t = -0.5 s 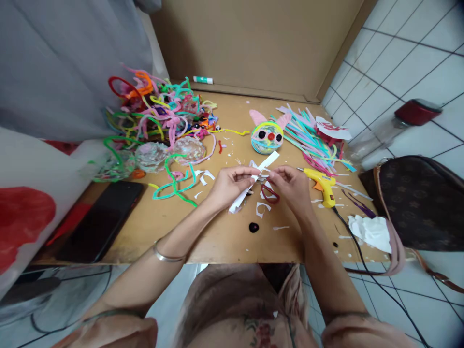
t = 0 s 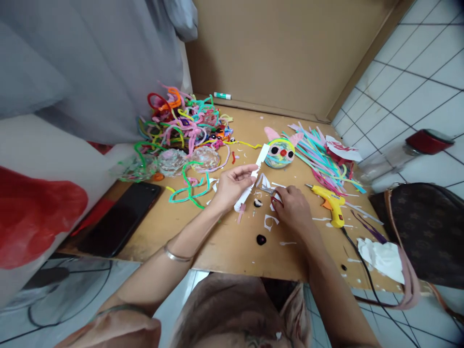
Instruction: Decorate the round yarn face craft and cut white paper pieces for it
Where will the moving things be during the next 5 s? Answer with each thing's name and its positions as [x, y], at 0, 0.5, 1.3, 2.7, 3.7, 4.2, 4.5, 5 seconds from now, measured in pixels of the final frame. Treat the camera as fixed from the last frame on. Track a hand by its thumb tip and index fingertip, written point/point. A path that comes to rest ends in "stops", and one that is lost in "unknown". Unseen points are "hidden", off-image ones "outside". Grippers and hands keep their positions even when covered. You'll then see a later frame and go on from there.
long white paper strip: [252, 177] [248, 176] [251, 187] [248, 188] [257, 194] [249, 190] [251, 197] [252, 200]
red-handled scissors: [276, 194] [279, 185] [272, 205] [270, 196] [280, 207] stops
left hand: [259, 180]/[258, 170] [251, 177]/[252, 166] [255, 191]/[259, 180] [259, 184]/[252, 189] [259, 196]/[265, 185] [257, 187]/[258, 180] [263, 193]/[264, 187] [265, 192]/[257, 187]
right hand: [277, 199]/[275, 194] [272, 194]/[272, 180] [260, 214]/[261, 208] [263, 198]/[265, 193] unknown

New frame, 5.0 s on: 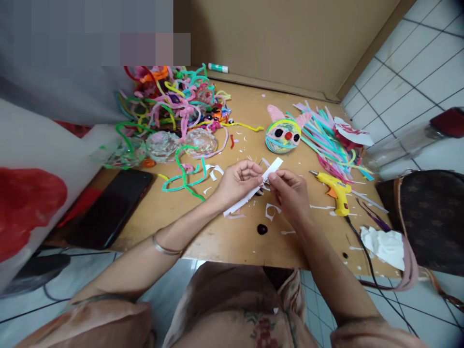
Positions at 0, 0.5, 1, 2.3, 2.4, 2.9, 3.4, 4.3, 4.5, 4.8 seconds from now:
long white paper strip: [254, 189] [254, 191] [256, 194] [255, 194] [255, 194] [259, 192] [280, 178] [287, 174] [277, 177] [278, 178]
left hand: [269, 181]/[259, 174] [266, 184]/[259, 171] [270, 185]/[264, 176] [267, 184]/[262, 180] [268, 184]/[263, 179] [270, 188]/[264, 178] [271, 190]/[265, 181] [258, 187]/[261, 183] [261, 182]/[258, 174] [270, 182]/[262, 183]
right hand: [269, 173]/[270, 184] [266, 178]/[268, 188] [270, 175]/[273, 189] [265, 182]/[268, 190] [265, 182]/[266, 190] [271, 179]/[273, 188] [290, 167]/[294, 178] [306, 159]/[309, 172] [286, 170]/[288, 177] [278, 175]/[276, 181]

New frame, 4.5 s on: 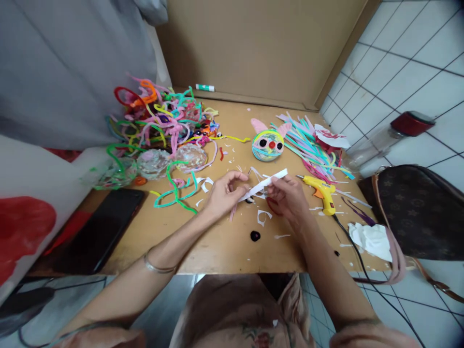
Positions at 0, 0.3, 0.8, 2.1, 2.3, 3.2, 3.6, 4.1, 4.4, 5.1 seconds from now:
long white paper strip: [264, 184] [264, 184] [259, 184] [254, 191] [255, 191] [255, 193] stops
left hand: [250, 189]/[246, 182] [257, 189]/[251, 190] [252, 187]/[248, 188] [252, 196]/[252, 197] [254, 195]/[253, 198] [253, 196]/[251, 198] [255, 193]/[249, 199] [253, 198]/[252, 199] [255, 200]/[252, 201] [257, 200]/[252, 202]
right hand: [270, 176]/[274, 182] [263, 181]/[263, 187] [274, 182]/[274, 171] [255, 193]/[257, 196] [256, 192]/[258, 196] [254, 198]/[258, 197] [255, 196]/[259, 197] [254, 198]/[258, 198] stops

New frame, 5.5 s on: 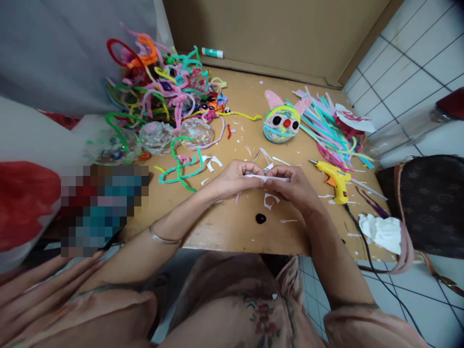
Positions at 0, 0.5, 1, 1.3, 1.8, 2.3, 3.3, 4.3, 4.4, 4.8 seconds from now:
long white paper strip: [266, 178] [267, 178] [272, 175] [272, 176] [275, 168] [271, 172] [258, 188] [255, 189] [254, 188] [251, 186]
left hand: [267, 183]/[262, 184] [268, 182]/[262, 184] [272, 180]/[264, 183] [273, 178]/[269, 182] [284, 167]/[280, 171] [288, 165]/[277, 171] [281, 167]/[275, 172] [285, 166]/[275, 171] [283, 165]/[273, 169] [276, 160]/[268, 166]
right hand: [264, 181]/[267, 184] [263, 181]/[267, 183] [268, 177]/[271, 181] [270, 177]/[275, 181] [296, 161]/[295, 168] [292, 161]/[292, 171] [276, 168]/[277, 170] [280, 165]/[281, 173] [281, 171]/[280, 177] [284, 186]/[281, 180]

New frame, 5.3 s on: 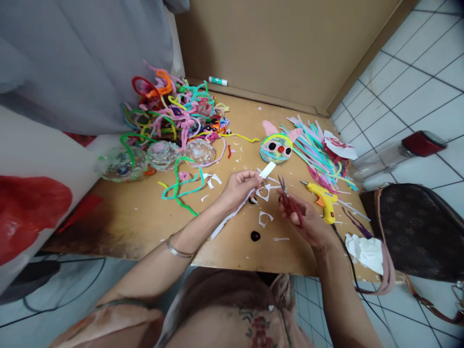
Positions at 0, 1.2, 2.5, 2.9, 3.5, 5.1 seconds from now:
long white paper strip: [244, 200] [247, 194] hidden hidden [232, 212] [232, 212]
red-handled scissors: [287, 198] [271, 202] [276, 200] [276, 200] [276, 200] [273, 203]
black smartphone: hidden hidden [211, 194] [236, 188] [188, 199] hidden
left hand: [266, 179]/[259, 184] [257, 187]/[260, 179] [185, 180]/[196, 165] [216, 182]/[220, 164] [162, 199]/[162, 178] unknown
right hand: [289, 214]/[279, 193] [274, 203]/[275, 197] [237, 178]/[214, 176] [256, 176]/[242, 180] [225, 177]/[213, 175] [275, 210]/[271, 197]

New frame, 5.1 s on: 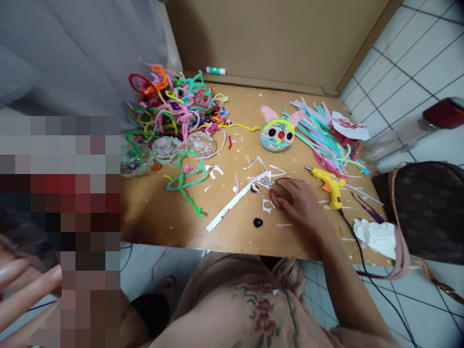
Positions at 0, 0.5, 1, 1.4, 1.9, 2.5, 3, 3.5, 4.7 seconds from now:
red-handled scissors: [276, 189] [277, 189] [283, 178] [281, 175] [297, 184] [286, 167] [298, 168] [292, 174] [280, 176]
short white paper strip: hidden hidden hidden hidden hidden [263, 157] [273, 164] [243, 175] [243, 163]
right hand: [278, 197]/[274, 185] [276, 194]/[275, 185] [283, 184]/[278, 183] [281, 181]/[277, 175] [287, 193]/[285, 177] [277, 167]/[284, 155] [288, 164]/[293, 156] [281, 173]/[284, 162] [278, 181]/[270, 171]

